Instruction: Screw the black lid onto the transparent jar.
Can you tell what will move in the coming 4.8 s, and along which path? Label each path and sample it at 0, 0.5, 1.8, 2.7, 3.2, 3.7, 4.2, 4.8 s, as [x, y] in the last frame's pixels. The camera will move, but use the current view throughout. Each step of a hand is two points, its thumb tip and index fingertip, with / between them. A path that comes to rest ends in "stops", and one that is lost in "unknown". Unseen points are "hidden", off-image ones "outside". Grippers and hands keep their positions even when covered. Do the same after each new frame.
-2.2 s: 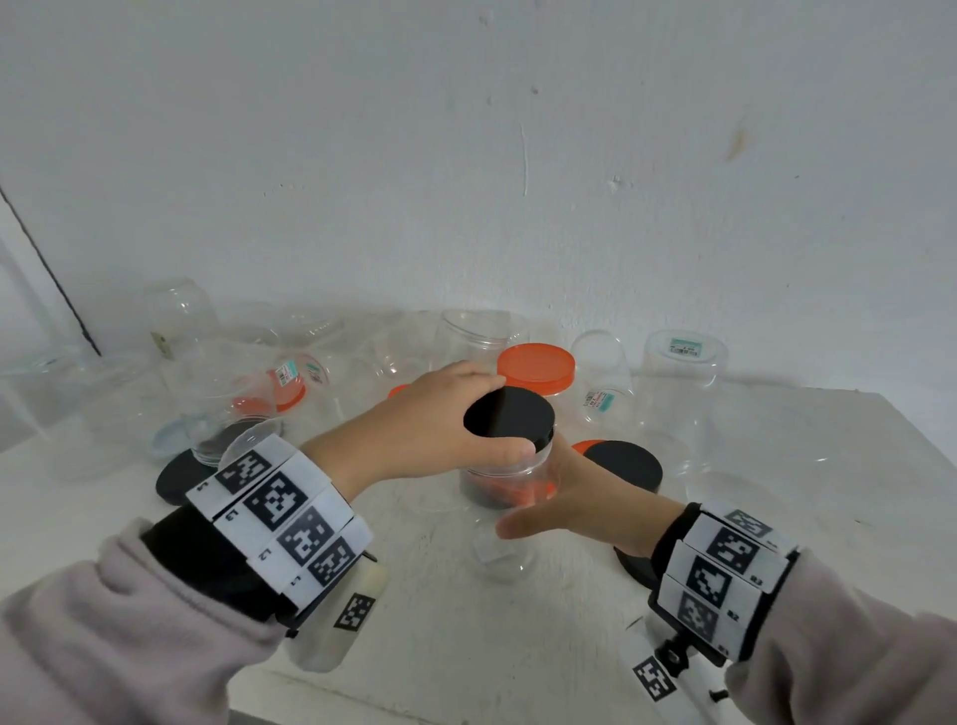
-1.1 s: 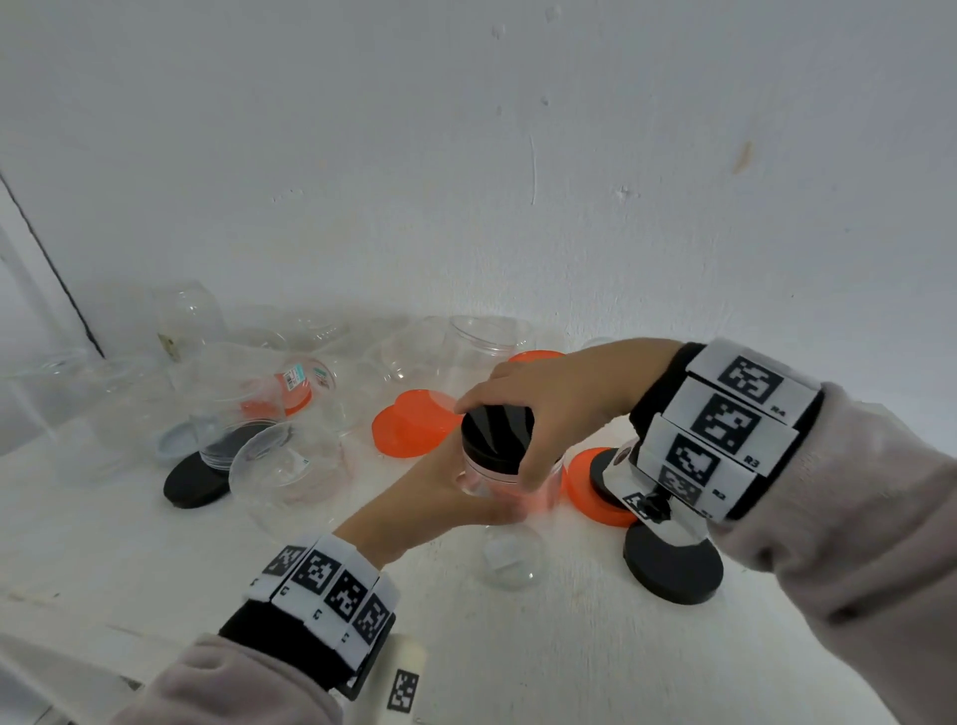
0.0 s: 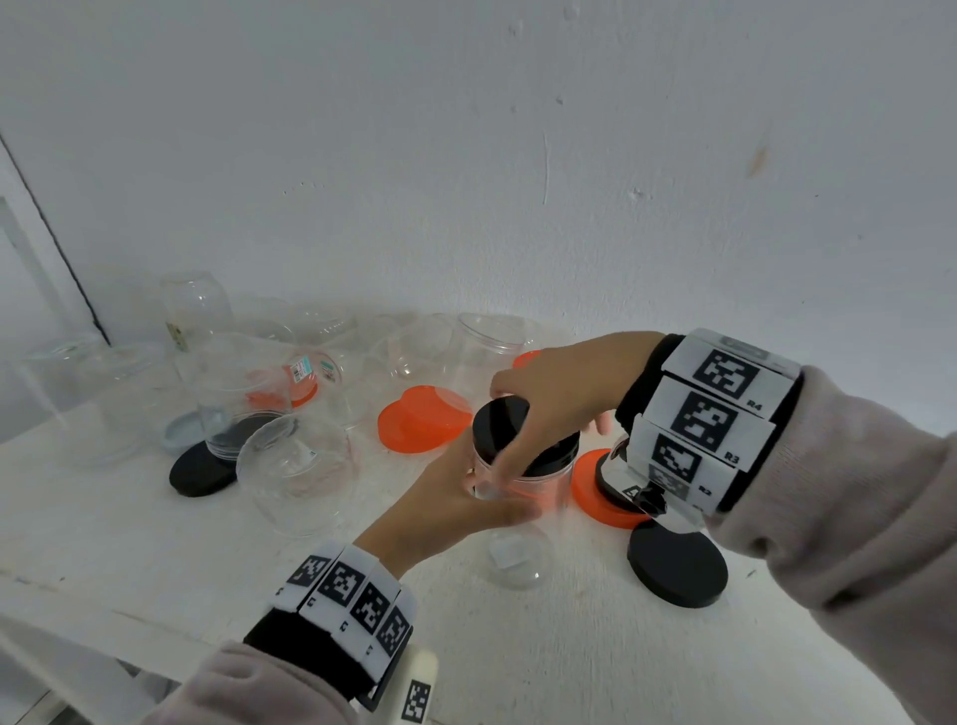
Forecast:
left hand: [539, 506]/[520, 410] [540, 506]/[519, 416] [545, 508]/[523, 418] [546, 505]/[526, 419] [547, 506]/[530, 419] stops
right hand: [487, 481]/[498, 411] [496, 478]/[501, 423] [511, 474]/[476, 412] [522, 482]/[482, 415] [506, 476]/[490, 419] [500, 470]/[492, 422] [488, 470]/[533, 433] [504, 466]/[539, 428]

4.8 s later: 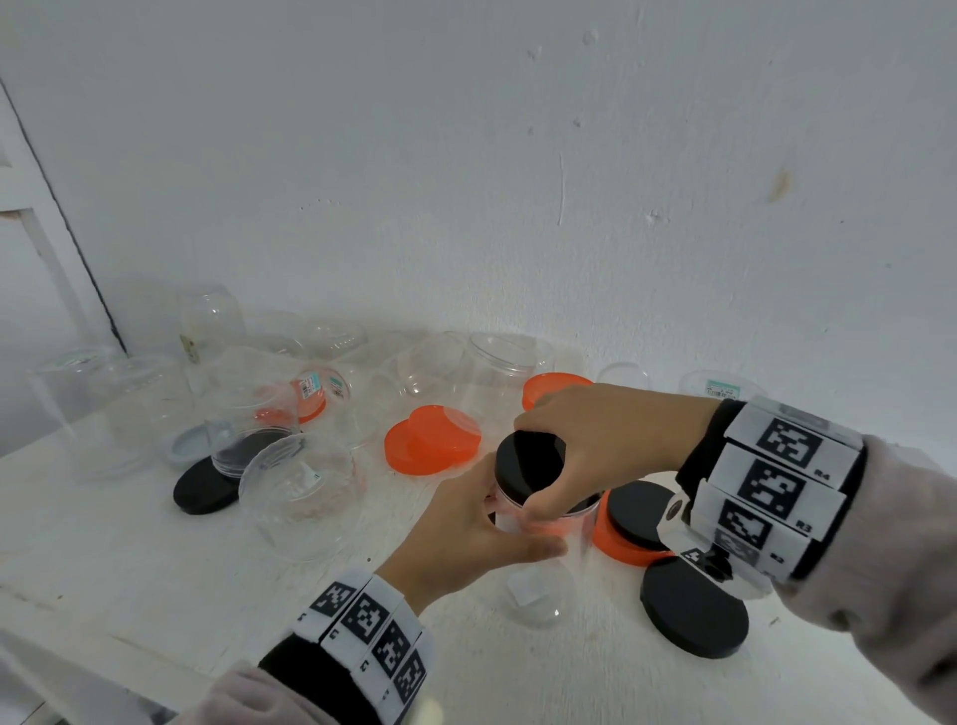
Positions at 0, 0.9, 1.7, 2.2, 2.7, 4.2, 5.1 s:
transparent jar with white label: [541, 553] [537, 557] [529, 567] [529, 562] [530, 568] [537, 573] [537, 562]
black screw lid: [547, 471] [542, 475] [531, 482] [547, 467] [538, 478] [544, 485] [543, 474]
left hand: [568, 545]/[547, 452] [562, 545]/[547, 450] [564, 558]/[558, 457] [564, 556]/[551, 447] [570, 559]/[551, 447] [574, 568]/[557, 462] [574, 558]/[552, 455]
right hand: [513, 501]/[550, 461] [502, 506]/[530, 466] [503, 522]/[523, 473] [559, 509]/[482, 440] [551, 520]/[470, 443] [573, 521]/[476, 471] [513, 527]/[515, 464]

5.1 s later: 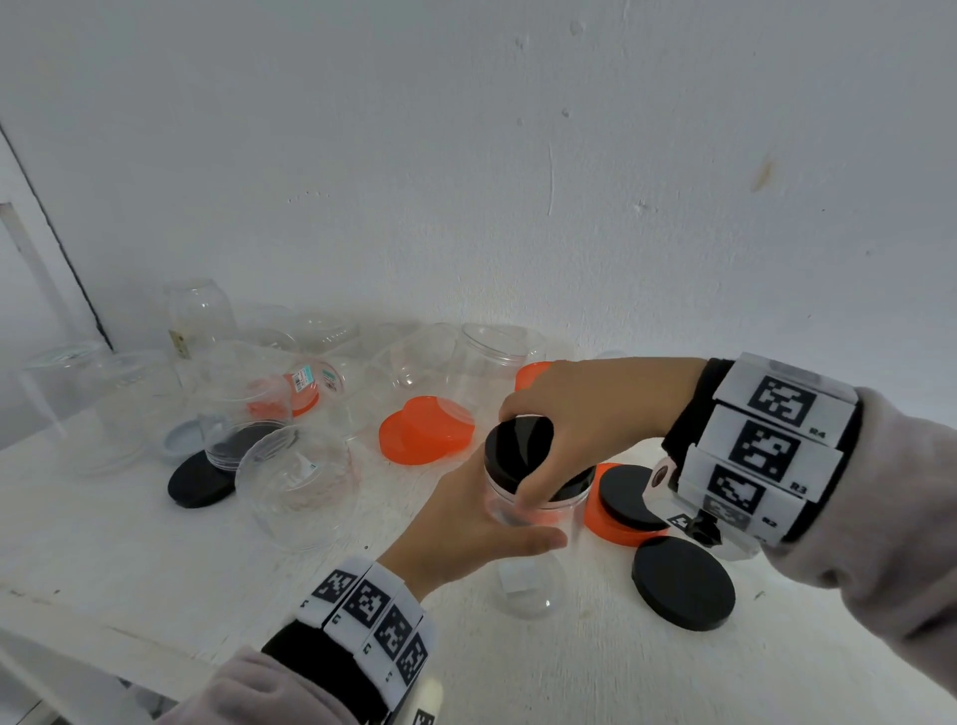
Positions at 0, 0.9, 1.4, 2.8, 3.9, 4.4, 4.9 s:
right hand: [509, 508]/[510, 449] [527, 508]/[479, 449] [539, 509]/[477, 445] [535, 501]/[471, 445] [543, 516]/[468, 443] [532, 512]/[479, 444] [526, 514]/[489, 446]

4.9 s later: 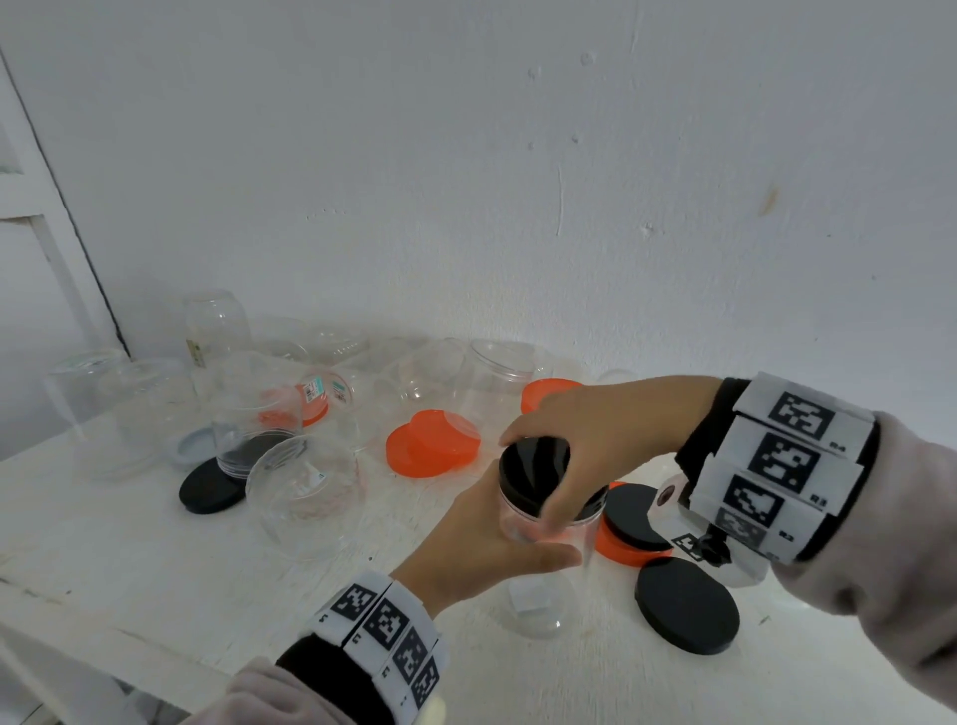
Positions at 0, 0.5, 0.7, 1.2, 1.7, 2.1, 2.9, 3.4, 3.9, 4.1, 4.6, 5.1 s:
left hand: [581, 553]/[553, 450] [581, 556]/[554, 454] [582, 556]/[556, 452] [583, 557]/[556, 454] [585, 560]/[557, 455] [585, 560]/[557, 454] [589, 558]/[558, 452] [587, 558]/[559, 458] [588, 559]/[562, 453] [591, 560]/[564, 452] [586, 561]/[563, 464] [580, 569]/[569, 476]
right hand: [529, 529]/[494, 460] [529, 531]/[508, 457] [529, 528]/[502, 469] [525, 525]/[500, 464] [512, 524]/[506, 461] [529, 529]/[493, 467] [543, 534]/[491, 456] [539, 534]/[489, 469] [529, 525]/[490, 458] [528, 525]/[493, 455] [508, 523]/[522, 469] [507, 516]/[513, 451]

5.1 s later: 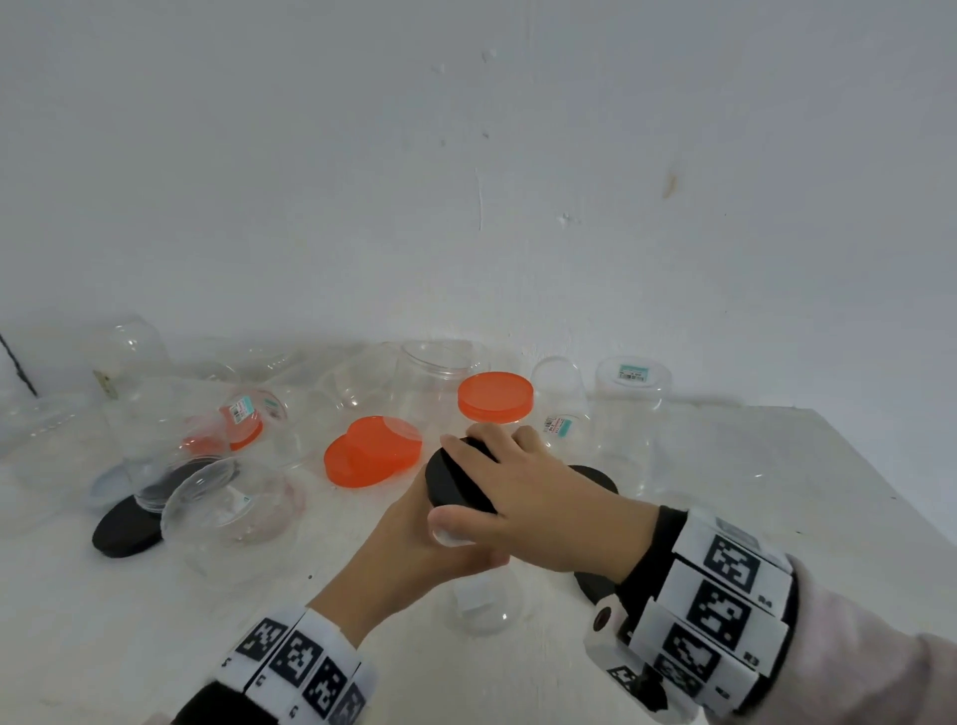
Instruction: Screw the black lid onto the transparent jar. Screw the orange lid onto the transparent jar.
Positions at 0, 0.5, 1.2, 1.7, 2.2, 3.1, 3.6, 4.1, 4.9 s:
transparent jar with white label: [478, 561] [557, 538] [827, 376] [766, 388] [754, 381] stops
black screw lid: [468, 477] [616, 493] [889, 339] [778, 345] [775, 342] stops
transparent jar with teal label: [558, 405] [558, 405] [558, 405] [558, 405] [558, 405] [558, 405] [553, 376] [548, 342] [584, 331]
left hand: [508, 555]/[491, 466] [501, 588]/[491, 497] [504, 514]/[484, 464] [503, 521]/[486, 464] [503, 519]/[481, 459] [496, 516]/[475, 452] [481, 512]/[456, 452] [488, 506]/[465, 443] [599, 513]/[577, 464]
right hand: [432, 513]/[440, 448] [579, 539]/[573, 427] [838, 371]/[891, 314] [757, 371]/[781, 340] [662, 342]/[675, 316] unknown

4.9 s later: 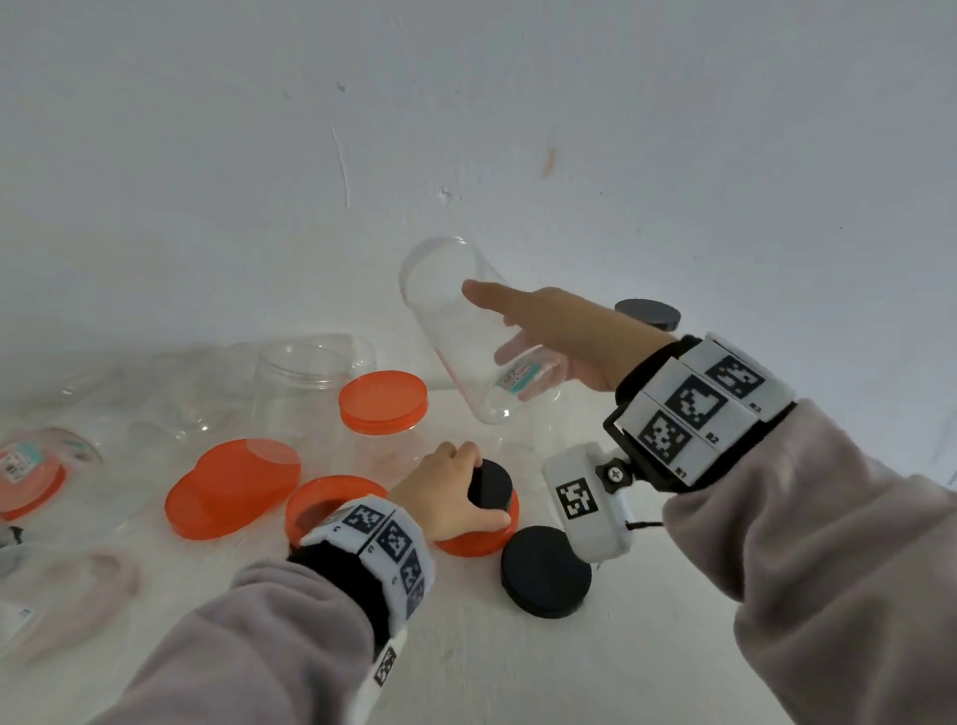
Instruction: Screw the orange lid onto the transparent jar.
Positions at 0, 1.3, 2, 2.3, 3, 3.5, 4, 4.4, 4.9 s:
transparent jar with teal label: [478, 329] [426, 569] [428, 572] [425, 583] [425, 578] [428, 581] stops
black screw lid: [481, 487] [409, 458] [427, 476] [418, 485] [417, 485] [423, 486] [423, 490] stops
left hand: [508, 518]/[480, 466] [449, 495]/[427, 425] [468, 529]/[427, 419] [449, 592]/[380, 427] [450, 586]/[412, 469] [455, 587]/[414, 471] [453, 586]/[417, 474] stops
right hand: [460, 289]/[496, 331] [419, 594]/[420, 463] [422, 598]/[416, 458] [432, 570]/[400, 406] [417, 536]/[331, 486] [385, 556]/[352, 477] [412, 549]/[338, 491] [407, 569]/[361, 479] [396, 574]/[388, 470]

